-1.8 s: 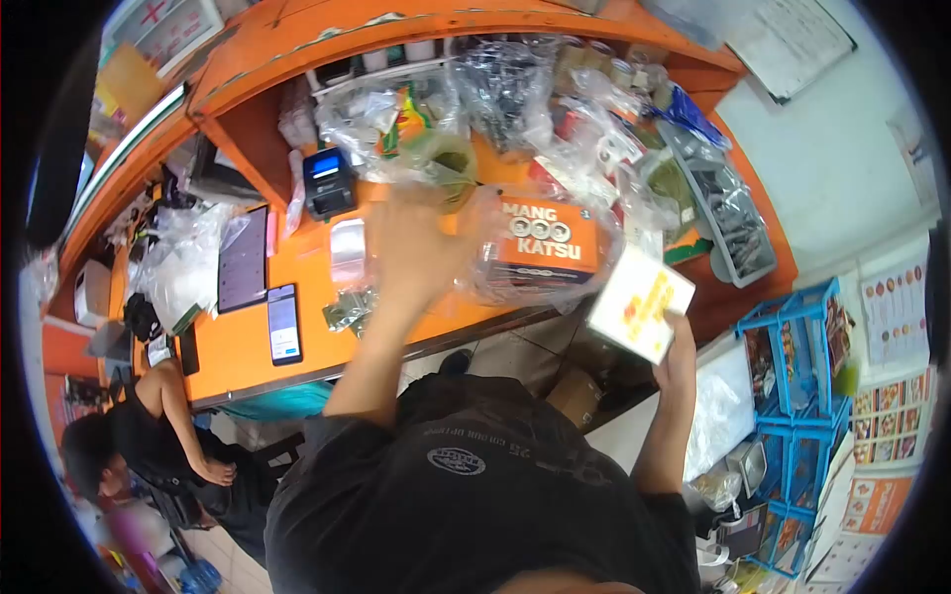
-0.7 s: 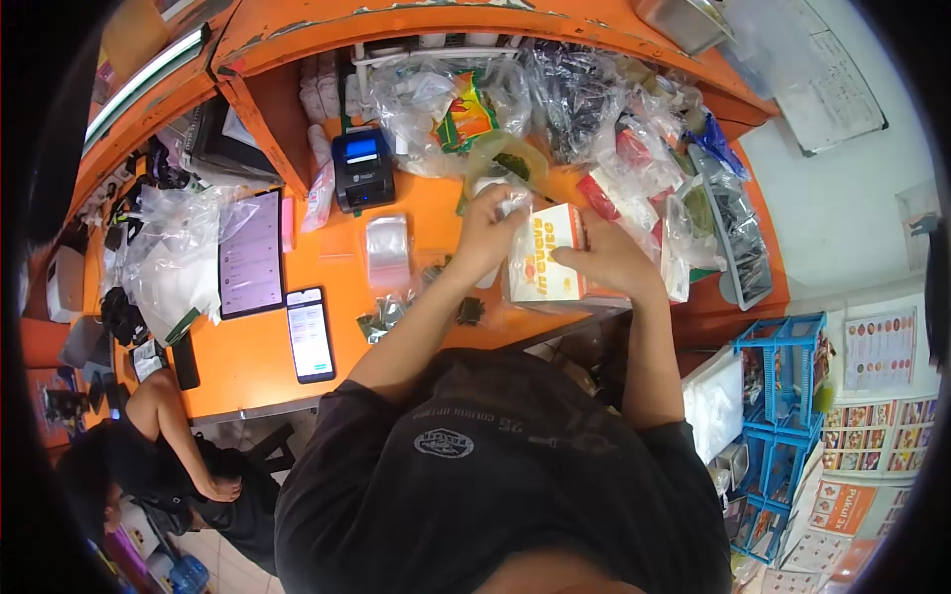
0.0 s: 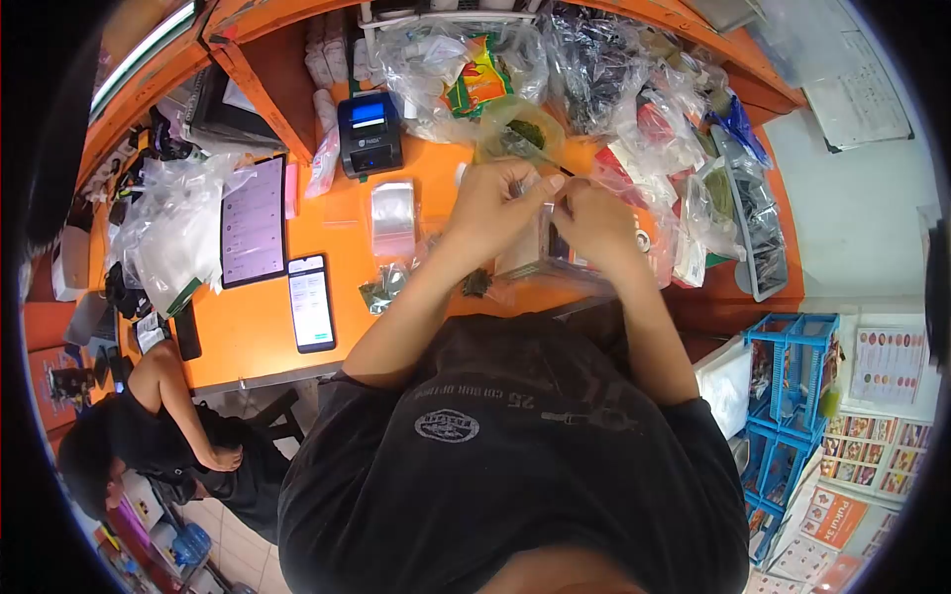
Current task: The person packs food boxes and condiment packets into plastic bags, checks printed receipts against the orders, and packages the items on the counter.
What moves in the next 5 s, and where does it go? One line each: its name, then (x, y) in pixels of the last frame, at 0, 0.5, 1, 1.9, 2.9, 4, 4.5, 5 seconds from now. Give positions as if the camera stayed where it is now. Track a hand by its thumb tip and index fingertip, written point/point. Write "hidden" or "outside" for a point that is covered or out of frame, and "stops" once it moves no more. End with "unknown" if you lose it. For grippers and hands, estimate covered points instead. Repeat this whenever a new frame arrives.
clear bag of orange Mang Katsu boxes: (591, 252) (613, 228) (605, 244) stops
printed paper receipt: (576, 203) (576, 203) (670, 265) (773, 353) (784, 368) (743, 379) (770, 376) (777, 379)
left hand: (555, 184)/(538, 197) (560, 193)/(545, 196) (573, 194)/(569, 197) (771, 386)/(800, 334) (810, 349)/(800, 356) (750, 368)/(754, 376) (780, 404)/(779, 397) (784, 408)/(782, 402)
right hand: (552, 209)/(571, 204) (514, 241)/(521, 232) (529, 248)/(530, 232) (778, 387)/(779, 384) (788, 397)/(790, 400) (785, 417)/(790, 415) (776, 429)/(787, 433) (786, 412)/(794, 414)

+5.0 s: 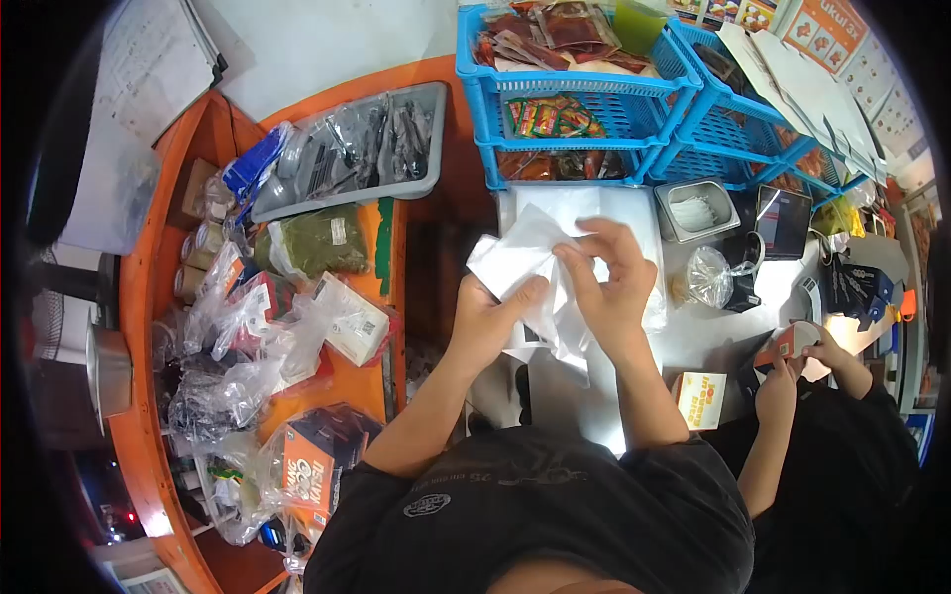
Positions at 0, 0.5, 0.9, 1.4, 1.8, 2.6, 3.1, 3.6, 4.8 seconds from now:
printed paper receipt: (492, 264) (474, 270) (459, 261) (505, 342) (495, 342) (425, 380) (334, 579) (308, 564) (291, 531)
small translucent plastic bag: (544, 279) (530, 276) (507, 290) (541, 279) (562, 280) (422, 329) (272, 502) (328, 537) hidden
left hand: (542, 279)/(539, 261) (525, 296)/(521, 270) (482, 278)/(494, 251) (518, 308)/(504, 260) (508, 286)/(517, 271) (380, 331)/(378, 321) outside/(305, 574) (309, 575)/(308, 568) (297, 545)/(288, 550)
right hand: (566, 254)/(579, 227) (561, 275)/(552, 256) (535, 307)/(523, 293) (551, 269)/(554, 240) (583, 244)/(563, 223) (440, 320)/(437, 229) (263, 508)/(251, 471) (332, 532)/(332, 527) (282, 508)/(267, 490)

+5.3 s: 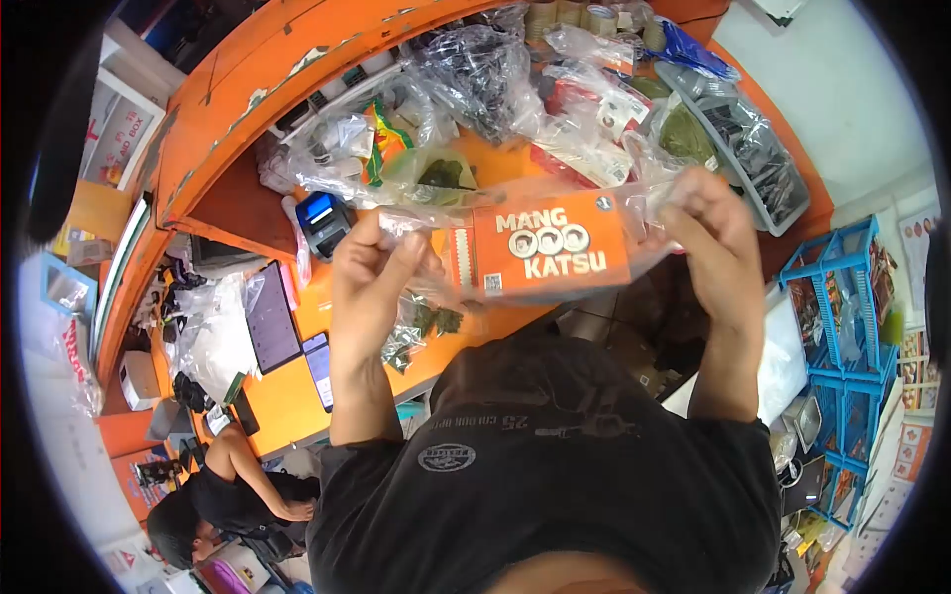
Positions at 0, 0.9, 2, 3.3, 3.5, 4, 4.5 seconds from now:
small white food box with yellow lettering: (462, 255) hidden (532, 342) hidden hidden hidden hidden
clear bag of orange Mang Katsu boxes: (547, 245) (538, 320) (575, 240) (556, 291) (543, 292) (568, 301) (565, 297)
left hand: (422, 238)/(435, 231) (547, 297)/(552, 248) (631, 173)/(612, 202) (550, 270)/(543, 267) (548, 269)/(540, 267) (563, 310)/(575, 299) (548, 310)/(566, 291)
right hand: (663, 217)/(664, 206) (525, 262)/(517, 257) (661, 330)/(701, 300) (806, 410)/(803, 412) (811, 410)/(809, 414) (831, 426)/(829, 427) (838, 403)/(838, 404)

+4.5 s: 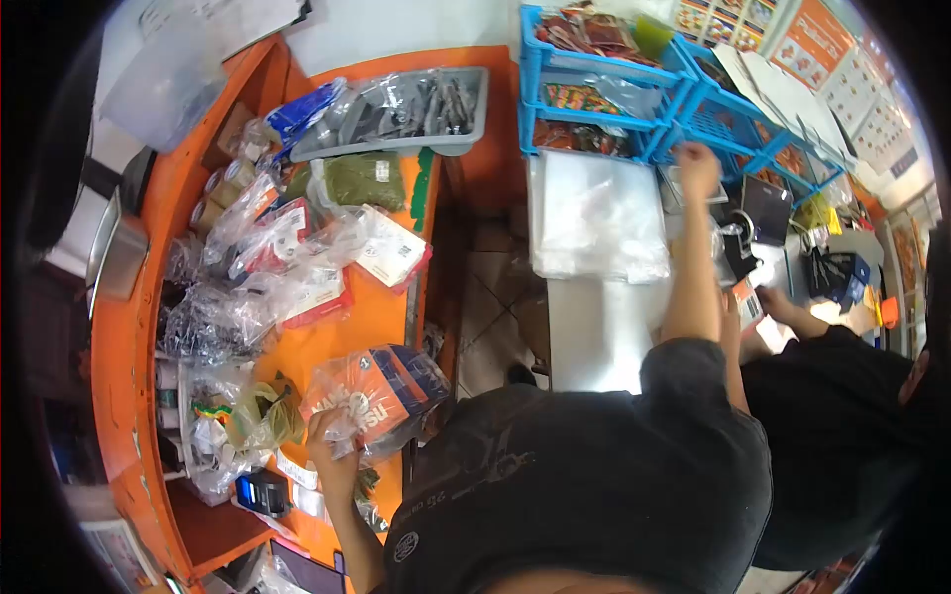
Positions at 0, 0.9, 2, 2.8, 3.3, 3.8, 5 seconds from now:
clear bag of orange Mang Katsu boxes: (379, 398) (363, 405) (358, 414) (370, 405) (360, 421) (361, 419) (353, 406)
printed paper receipt: (297, 471) (297, 471) (297, 471) (297, 471) (297, 471) (297, 471) (293, 544)
thin white cable tie: (676, 153) hidden (341, 423) (340, 427) (340, 430) (331, 430) hidden
left hand: (352, 437)/(344, 416) (345, 440)/(330, 427) (331, 424)/(335, 418) (339, 439)/(345, 439) (339, 432)/(333, 424) (339, 427)/(321, 414) (245, 457)/(237, 459)
right hand: (684, 148)/(686, 147) (350, 384)/(341, 378) (347, 427)/(344, 423) (339, 425)/(340, 419) (343, 426)/(335, 419) (336, 430)/(339, 427) (422, 342)/(417, 339)

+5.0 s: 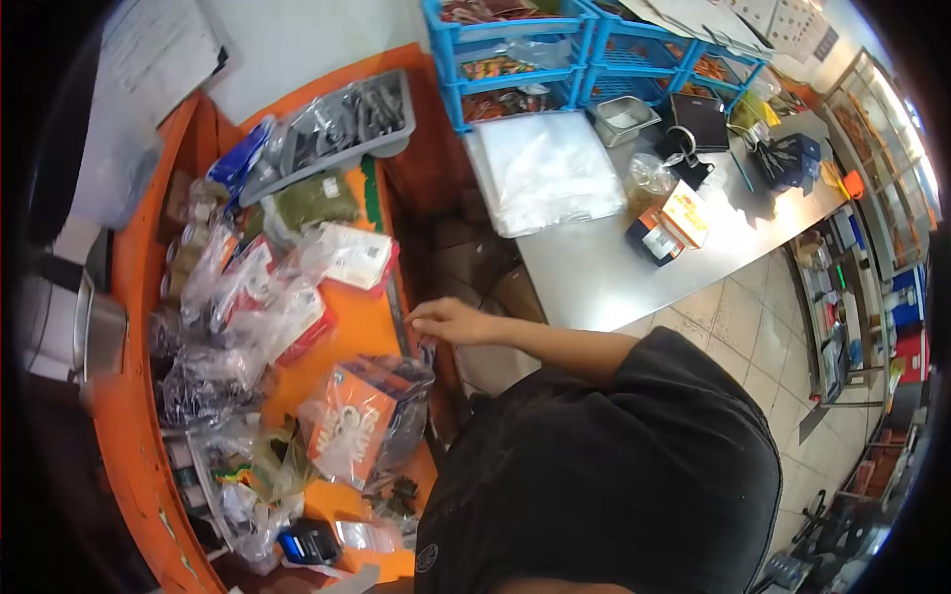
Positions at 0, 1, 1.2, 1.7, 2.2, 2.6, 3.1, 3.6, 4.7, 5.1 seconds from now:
printed paper receipt: (354, 581) (589, 213) (611, 220) (615, 194) (625, 185) (590, 227) (367, 337) (396, 397) (377, 393) (369, 386)
left hand: (278, 506)/(271, 512) (592, 194)/(583, 183) (608, 178)/(602, 170) (626, 177)/(620, 171) (631, 160)/(627, 151) (589, 204)/(577, 188) (294, 313)/(294, 319) (332, 373)/(337, 373) (417, 424)/(421, 422) (400, 468)/(385, 470)
right hand: (414, 325)/(409, 327) (703, 165)/(697, 169) (698, 184)/(696, 183) (701, 168)/(717, 158) (699, 159)/(715, 136) (590, 181)/(602, 118) (385, 350)/(365, 287) (404, 422)/(387, 361) (436, 415)/(444, 423) (411, 411)/(428, 420)

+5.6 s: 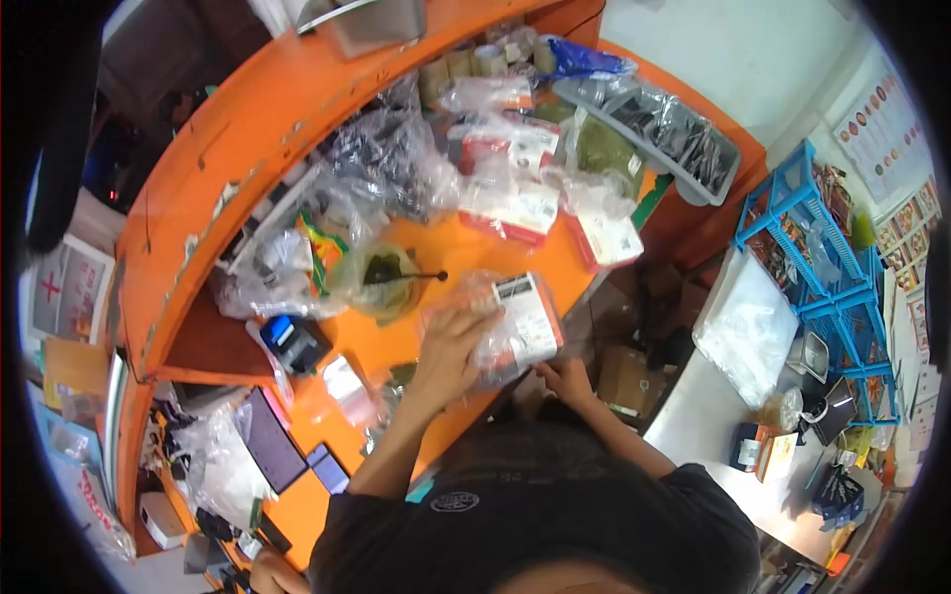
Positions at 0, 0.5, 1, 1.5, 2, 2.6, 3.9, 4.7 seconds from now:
small white food box with yellow lettering: hidden (535, 307) (527, 117) (529, 124) (547, 122) stops
clear bag of orange Mang Katsu boxes: (498, 327) (547, 214) (525, 63) (537, 73) (578, 85) stops
printed paper receipt: (526, 318) (545, 184) hidden hidden hidden hidden hidden hidden
flat clear plastic bag: (746, 327) (746, 327) (746, 327) (746, 327) (752, 333) (759, 337) stops
left hand: (480, 350)/(491, 320) (466, 131)/(479, 135) (557, 72)/(528, 40) (539, 95)/(521, 48) (696, 237)/(698, 218) (737, 363)/(747, 351) (739, 348)/(748, 337) (756, 339)/(757, 334)
right hand: (540, 363)/(545, 369) (598, 299)/(593, 293) (629, 295)/(626, 292) (693, 368)/(695, 363) (750, 343)/(756, 346) (745, 335)/(745, 334) (741, 352)/(745, 342) (764, 345)/(762, 343)

